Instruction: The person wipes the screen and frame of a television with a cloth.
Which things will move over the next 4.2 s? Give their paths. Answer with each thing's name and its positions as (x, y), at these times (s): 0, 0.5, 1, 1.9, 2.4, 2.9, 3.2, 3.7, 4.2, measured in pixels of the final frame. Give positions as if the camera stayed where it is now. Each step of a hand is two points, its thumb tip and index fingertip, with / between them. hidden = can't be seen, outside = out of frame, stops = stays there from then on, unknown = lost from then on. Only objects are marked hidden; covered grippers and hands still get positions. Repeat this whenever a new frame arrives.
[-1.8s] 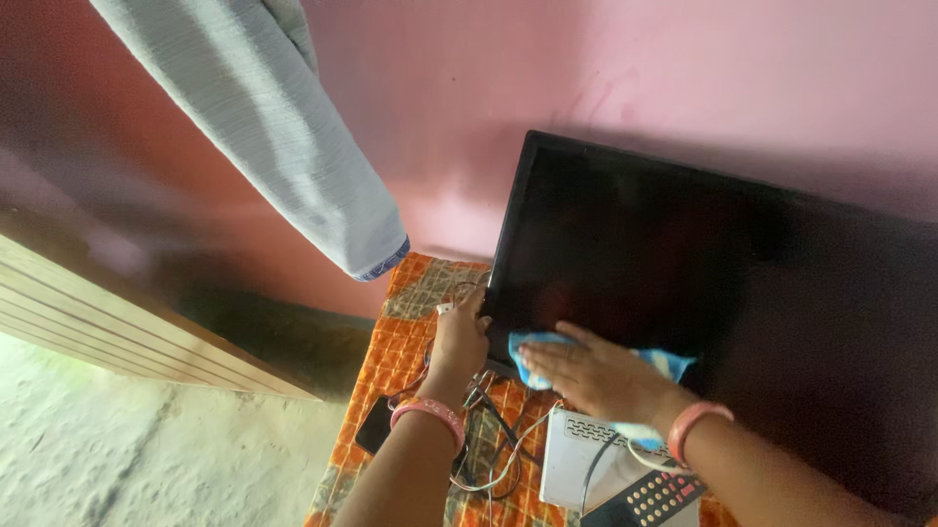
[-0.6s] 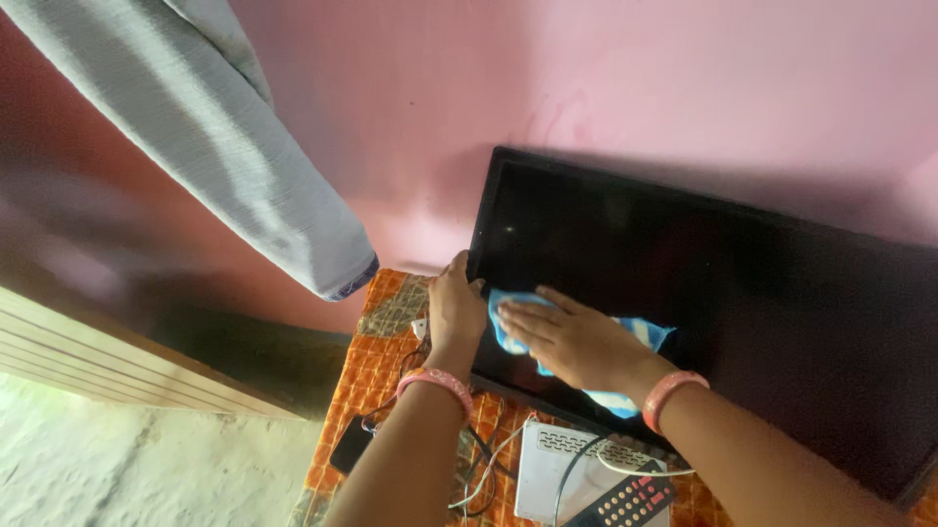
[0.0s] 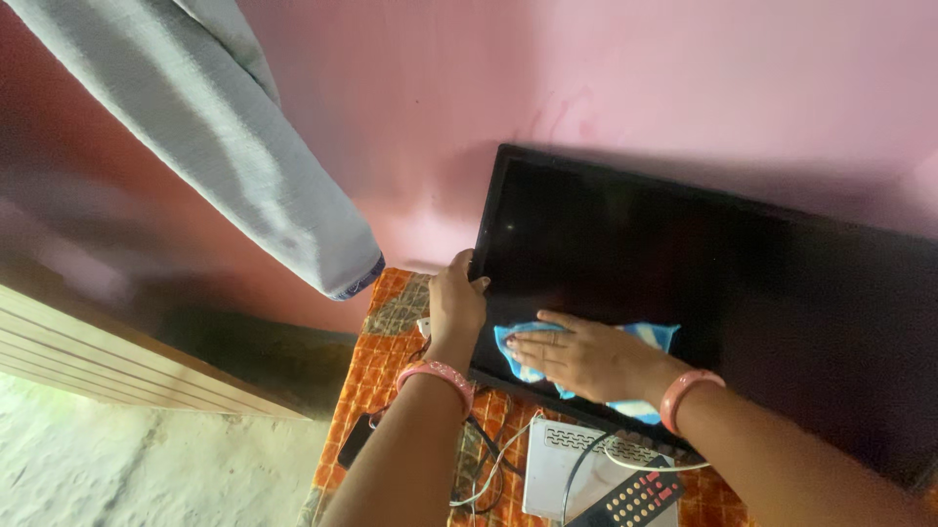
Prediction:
blue and white patterned cloth: (589, 363) (583, 378) (573, 371) (531, 385) (607, 401) (605, 390) (579, 387) (616, 397) (576, 377)
left hand: (481, 280)/(468, 249) (480, 281)/(468, 251) (483, 278)/(472, 248) (492, 271)/(479, 275) (480, 283)/(474, 270) stops
right hand: (545, 373)/(504, 350) (538, 386)/(508, 360) (529, 366)/(502, 338) (492, 390)/(468, 352) (564, 411)/(529, 397) (566, 408)/(528, 397) (542, 395)/(500, 391) (580, 428)/(537, 409) (527, 393)/(494, 377)

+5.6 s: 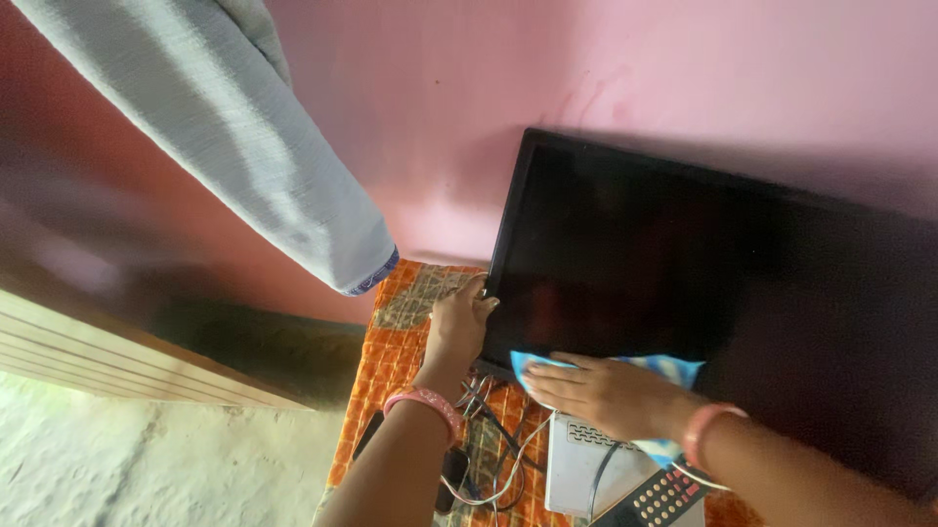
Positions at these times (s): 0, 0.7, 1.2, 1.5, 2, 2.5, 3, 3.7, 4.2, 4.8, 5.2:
blue and white patterned cloth: (613, 389) (632, 394) (640, 395) (607, 388) (667, 418) (603, 385) (564, 375) (677, 425) (684, 427) (764, 443) (700, 434)
left hand: (494, 301)/(485, 274) (494, 308)/(487, 286) (492, 301)/(484, 276) (490, 302)/(488, 275) (492, 301)/(485, 278) (493, 302)/(481, 278) (488, 308)/(482, 284) (569, 388)/(573, 309) (575, 401)/(594, 323) (599, 400)/(543, 362) (593, 397)/(554, 322)
right hand: (576, 400)/(532, 388) (587, 402)/(546, 395) (598, 413)/(556, 397) (559, 405)/(522, 388) (624, 428)/(580, 410) (554, 401)/(518, 388) (516, 404)/(480, 376) (644, 430)/(599, 385) (662, 450)/(624, 414) (744, 451)/(702, 432) (681, 441)/(636, 420)

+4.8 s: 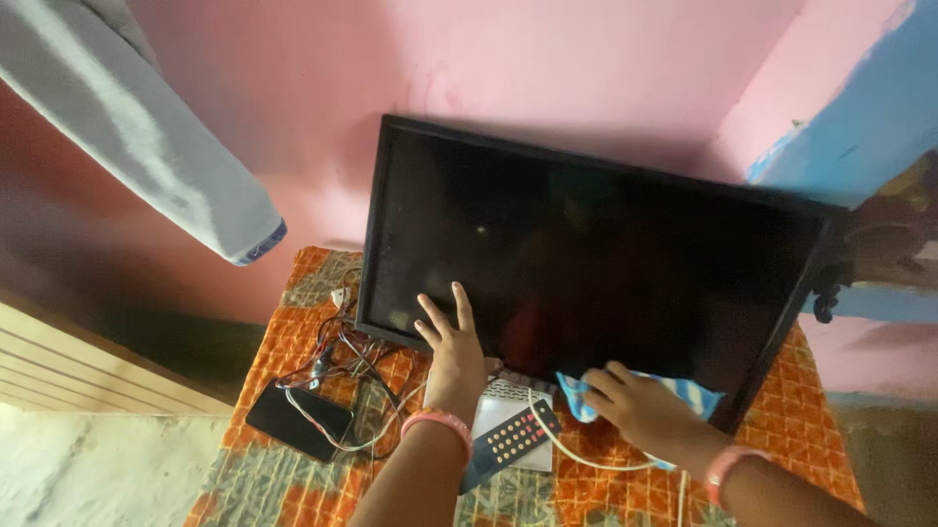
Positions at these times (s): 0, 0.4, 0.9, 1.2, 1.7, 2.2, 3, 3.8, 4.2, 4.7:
blue and white patterned cloth: (639, 401) (580, 392) (564, 402) (565, 398) (566, 393) (668, 433) (657, 433) (669, 418) (702, 339) (733, 291)
left hand: (494, 365)/(448, 332) (490, 363)/(454, 294) (490, 343)/(419, 289) (476, 343)/(419, 286) (512, 334)/(453, 279) (506, 345)/(458, 277) (500, 354)/(461, 292) (541, 370)/(541, 284) (551, 371)/(544, 284) (569, 319)/(581, 231)
right hand: (623, 410)/(588, 394) (565, 400)/(525, 381) (549, 398)/(521, 379) (549, 398)/(531, 384) (544, 400)/(517, 381) (690, 460)/(639, 421) (664, 449)/(637, 422) (701, 442)/(668, 415) (713, 371)/(708, 353) (741, 305)/(741, 267)

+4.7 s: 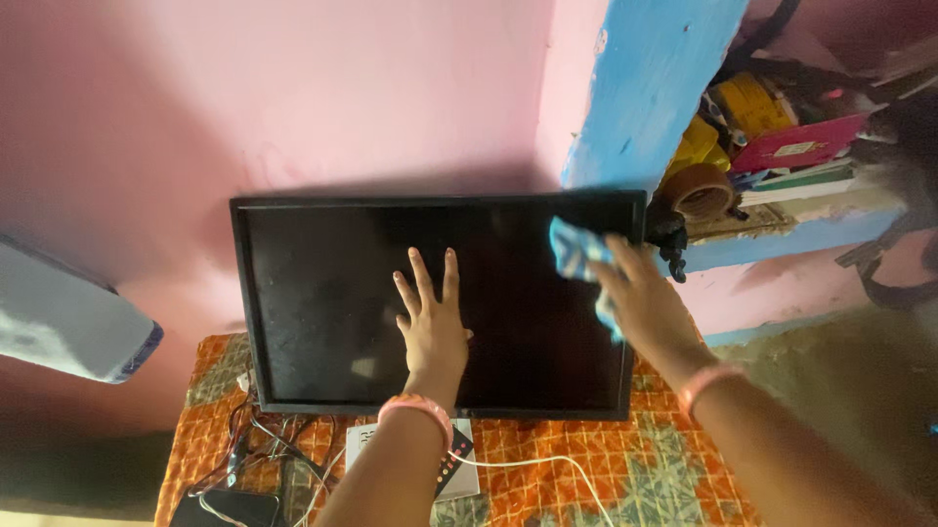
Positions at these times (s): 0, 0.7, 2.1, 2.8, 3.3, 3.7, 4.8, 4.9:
blue and white patterned cloth: (592, 269) (595, 262) (538, 246) (552, 262) (567, 279) (432, 291) (605, 285) (635, 277)
left hand: (465, 334)/(449, 250) (470, 334)/(449, 252) (417, 336)/(428, 266) (397, 315)/(406, 242) (393, 319)/(395, 240) (384, 315)/(385, 238) (355, 307)/(369, 234) (357, 309)/(371, 237)
right hand: (601, 280)/(593, 246) (608, 288)/(588, 253) (546, 257)/(529, 231) (552, 279)/(541, 251) (564, 292)/(563, 258) (449, 295)/(435, 272) (597, 289)/(597, 239) (616, 282)/(627, 233)

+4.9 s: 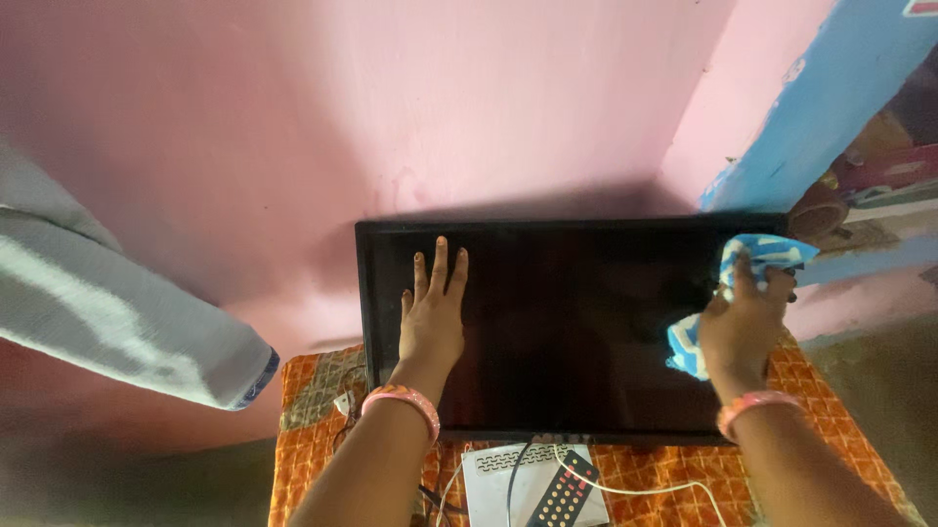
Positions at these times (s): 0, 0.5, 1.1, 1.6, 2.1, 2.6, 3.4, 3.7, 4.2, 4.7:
blue and white patterned cloth: (739, 293) (589, 297) (535, 291) (649, 287) (657, 294) (518, 294) (540, 301) (634, 301) (529, 297) (481, 309)
left hand: (445, 324)/(461, 250) (450, 327)/(457, 254) (462, 331)/(456, 247) (446, 326)/(456, 250) (448, 328)/(453, 250) (446, 327)/(454, 250) (438, 328)/(446, 251) (430, 331)/(425, 249) (405, 329)/(371, 257) (399, 311)/(347, 244)
right hand: (713, 297)/(731, 248) (600, 316)/(574, 271) (538, 328)/(521, 283) (641, 286)/(656, 254) (650, 291)/(673, 256) (535, 313)/(513, 272) (549, 306)/(540, 283) (629, 301)/(654, 252) (535, 309)/(534, 266) (494, 329)/(472, 282)

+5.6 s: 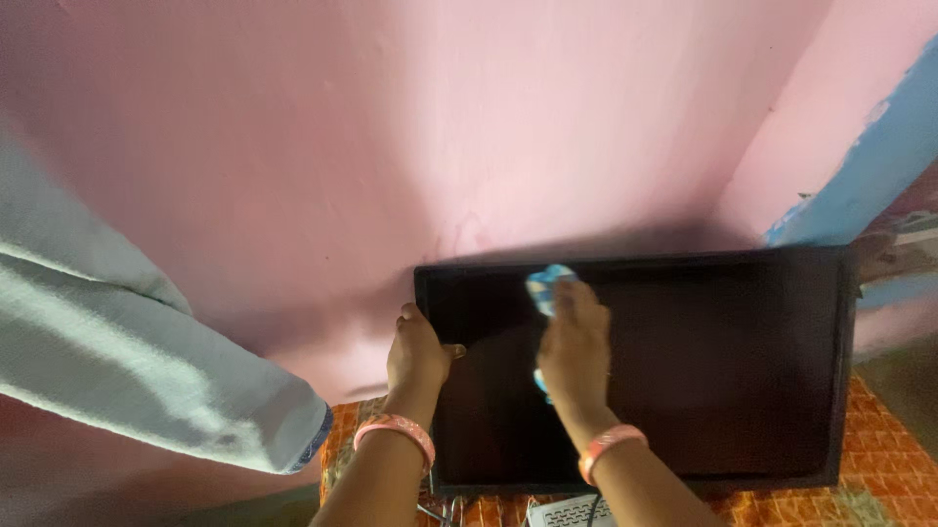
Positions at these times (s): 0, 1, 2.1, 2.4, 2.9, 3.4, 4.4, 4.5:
blue and white patterned cloth: (551, 310) (499, 367) (682, 329) (661, 308) (635, 336) (642, 324) (690, 321) (630, 320)
left hand: (461, 353)/(413, 320) (423, 307)/(430, 336) (417, 311)/(416, 317) (439, 314)/(415, 314) (457, 351)/(414, 333) (454, 355)/(412, 337) stops
right hand: (559, 323)/(557, 277) (473, 378)/(448, 349) (681, 352)/(689, 295) (648, 308)/(666, 286) (636, 313)/(642, 296) (650, 301)/(657, 281) (702, 297)/(707, 281) (634, 302)/(630, 284)

